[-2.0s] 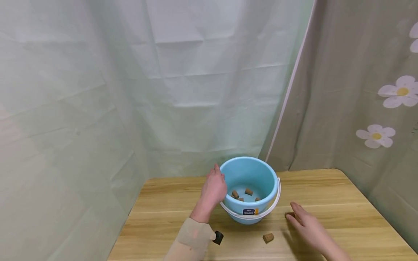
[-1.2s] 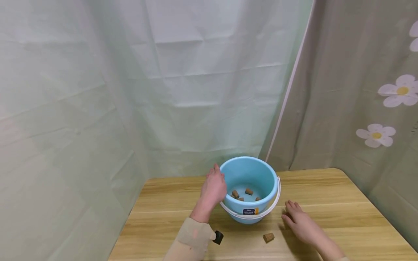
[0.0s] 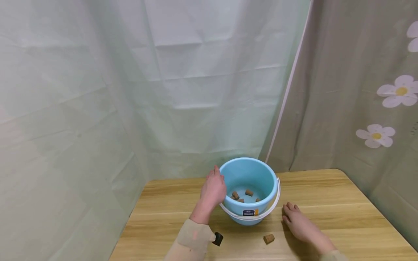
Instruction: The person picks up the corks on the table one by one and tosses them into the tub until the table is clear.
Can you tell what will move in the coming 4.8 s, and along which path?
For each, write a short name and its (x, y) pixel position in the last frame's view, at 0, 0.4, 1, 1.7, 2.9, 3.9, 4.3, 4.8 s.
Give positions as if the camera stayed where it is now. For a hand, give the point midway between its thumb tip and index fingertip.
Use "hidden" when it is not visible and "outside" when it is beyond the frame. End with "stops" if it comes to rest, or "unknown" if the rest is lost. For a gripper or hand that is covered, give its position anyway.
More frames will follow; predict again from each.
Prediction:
right hand: (277, 212) (277, 212) (276, 212) (277, 212) (280, 209) (285, 205) (286, 202) (286, 198)

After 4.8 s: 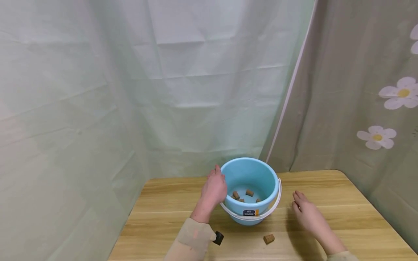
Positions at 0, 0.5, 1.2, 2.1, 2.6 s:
right hand: (286, 199) (288, 194) (289, 187) (291, 177) (288, 173)

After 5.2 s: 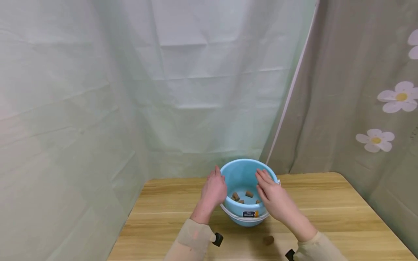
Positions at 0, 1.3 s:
right hand: (249, 180) (264, 191)

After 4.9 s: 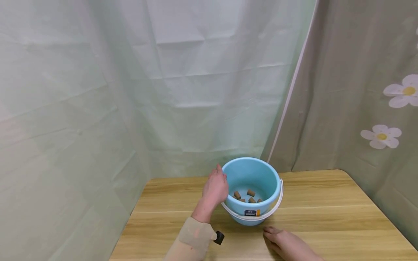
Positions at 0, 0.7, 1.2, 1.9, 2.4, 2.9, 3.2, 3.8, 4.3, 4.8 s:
right hand: (258, 241) (260, 243) (262, 240) (277, 227) (286, 221) (289, 217) (290, 215) (293, 212) (293, 211) (293, 204)

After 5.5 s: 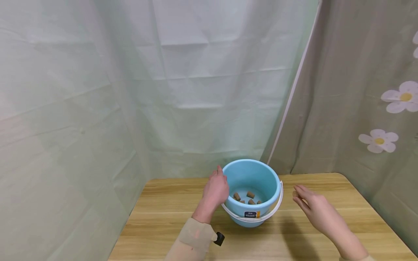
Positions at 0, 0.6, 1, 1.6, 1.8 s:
small brown cork: hidden hidden (287, 185) (280, 183) (279, 182)
right hand: (287, 193) (283, 188) (279, 184) (273, 182) (270, 181)

